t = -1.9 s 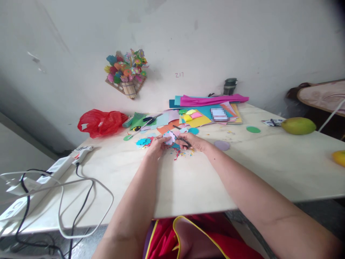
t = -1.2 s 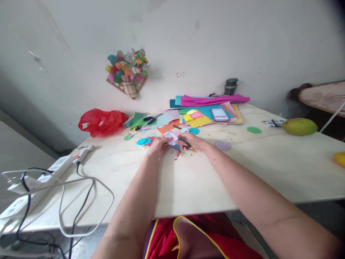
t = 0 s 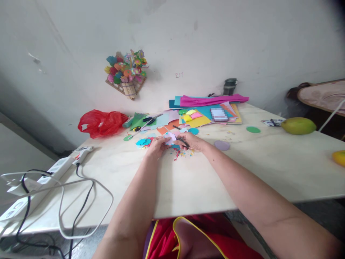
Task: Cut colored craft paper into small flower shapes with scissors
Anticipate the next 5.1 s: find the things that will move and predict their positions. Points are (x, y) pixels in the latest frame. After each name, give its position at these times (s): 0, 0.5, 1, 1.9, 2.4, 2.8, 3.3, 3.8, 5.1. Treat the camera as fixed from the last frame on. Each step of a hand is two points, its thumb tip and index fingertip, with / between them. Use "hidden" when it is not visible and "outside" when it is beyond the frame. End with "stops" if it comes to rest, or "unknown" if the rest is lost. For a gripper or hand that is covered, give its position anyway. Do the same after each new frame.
black-handled scissors: (182, 141) (182, 140) (181, 138) (180, 134) (181, 132) (182, 134) (183, 139) (183, 141) (184, 142)
left hand: (171, 138)/(168, 139) (170, 138)/(167, 139) (170, 138)/(167, 140) (174, 140)/(172, 141) (176, 141)/(174, 143) (170, 136)/(169, 136) stops
right hand: (172, 145)/(176, 144) (173, 145)/(177, 144) (174, 143)/(178, 142) (176, 142)/(175, 135) (177, 139)/(178, 133) (175, 139)/(177, 136) (176, 143)/(180, 145) (177, 145)/(182, 146) (179, 147)/(183, 147)

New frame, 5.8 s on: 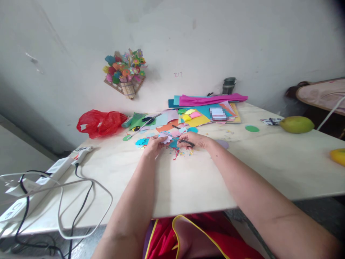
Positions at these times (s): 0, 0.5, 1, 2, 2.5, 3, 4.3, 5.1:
black-handled scissors: (183, 141) (183, 141) (182, 141) (181, 141) (182, 141) (182, 141) (181, 139) (180, 132)
lavender paper flower: (165, 137) (166, 137) (168, 139) (169, 137) (169, 137) (169, 138) (169, 139) (172, 141)
left hand: (168, 137)/(167, 137) (167, 137)/(167, 136) (168, 137)/(167, 137) (169, 137)/(166, 139) (169, 137)/(166, 138) (169, 138)/(166, 139) (169, 138)/(166, 140) (174, 142)/(173, 142)
right hand: (177, 148)/(179, 147) (177, 146)/(178, 145) (175, 145)/(176, 144) (173, 145)/(176, 143) (173, 145)/(175, 143) (173, 144)/(174, 143) (173, 144)/(175, 141) (177, 141)/(176, 135)

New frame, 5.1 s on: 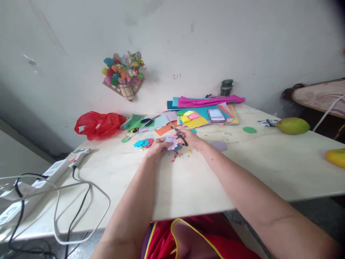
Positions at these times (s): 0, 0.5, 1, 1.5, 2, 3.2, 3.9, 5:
black-handled scissors: (178, 134) (180, 133) (180, 133) (179, 136) (180, 141) stops
lavender paper flower: (171, 142) (169, 141) (171, 141) (164, 135) stops
left hand: (173, 144)/(172, 144) (171, 141)/(171, 141) (173, 144)/(172, 143) (166, 137)/(164, 137) stops
right hand: (176, 142)/(175, 136) (174, 138)/(176, 134) (174, 139)/(175, 133) (172, 138)/(176, 140) (171, 144)/(177, 146) stops

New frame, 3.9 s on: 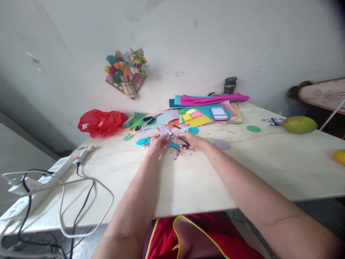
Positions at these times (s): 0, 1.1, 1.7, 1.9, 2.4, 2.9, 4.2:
lavender paper flower: (165, 132) (165, 132) (166, 134) (166, 135) (167, 136) (168, 137) (171, 136)

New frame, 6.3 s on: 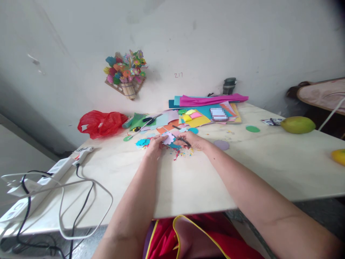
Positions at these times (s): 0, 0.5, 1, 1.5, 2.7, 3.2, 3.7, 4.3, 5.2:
black-handled scissors: (182, 140) (181, 132) (179, 132) (181, 138) (182, 140) stops
left hand: (168, 136)/(164, 138) (173, 140)/(169, 142) (174, 140)/(172, 140) (170, 136)/(168, 136) stops
right hand: (173, 145)/(177, 144) (175, 140)/(177, 135) (175, 142)/(176, 135) (174, 140)/(179, 143) stops

